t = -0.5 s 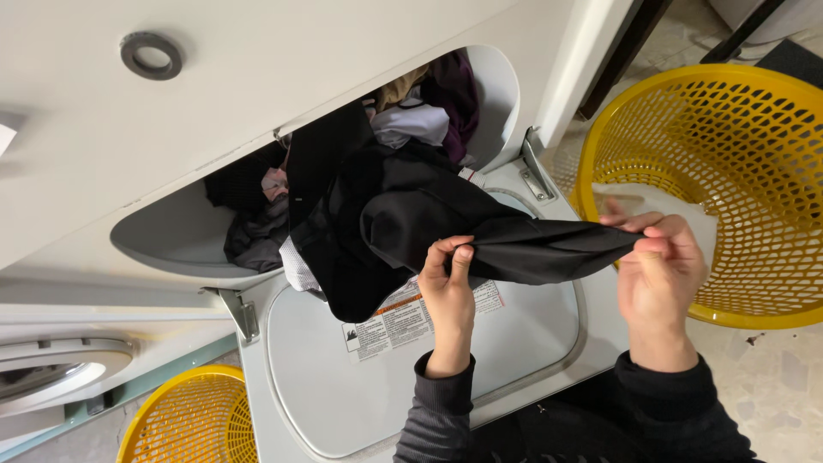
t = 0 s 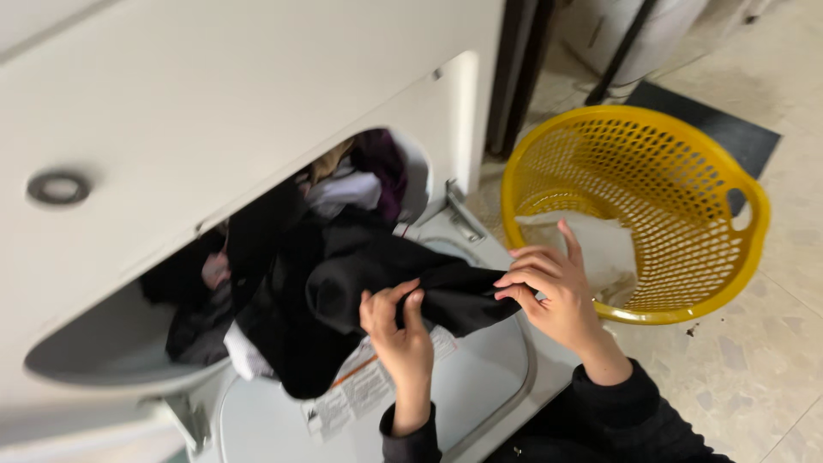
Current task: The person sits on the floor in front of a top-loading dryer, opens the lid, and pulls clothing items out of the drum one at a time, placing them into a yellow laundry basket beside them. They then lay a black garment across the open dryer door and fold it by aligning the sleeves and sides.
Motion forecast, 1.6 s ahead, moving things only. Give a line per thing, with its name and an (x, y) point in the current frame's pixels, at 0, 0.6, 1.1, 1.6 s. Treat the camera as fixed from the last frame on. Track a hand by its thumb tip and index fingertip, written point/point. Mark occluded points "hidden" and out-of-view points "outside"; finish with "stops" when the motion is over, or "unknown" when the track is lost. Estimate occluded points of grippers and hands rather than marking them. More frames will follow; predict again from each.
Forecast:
left hand: (416, 290)/(413, 286) (441, 278)/(435, 272) (426, 293)/(427, 292) (416, 333)/(417, 324)
right hand: (504, 287)/(509, 283) (533, 270)/(533, 254) (554, 292)/(543, 277) (535, 320)/(505, 299)

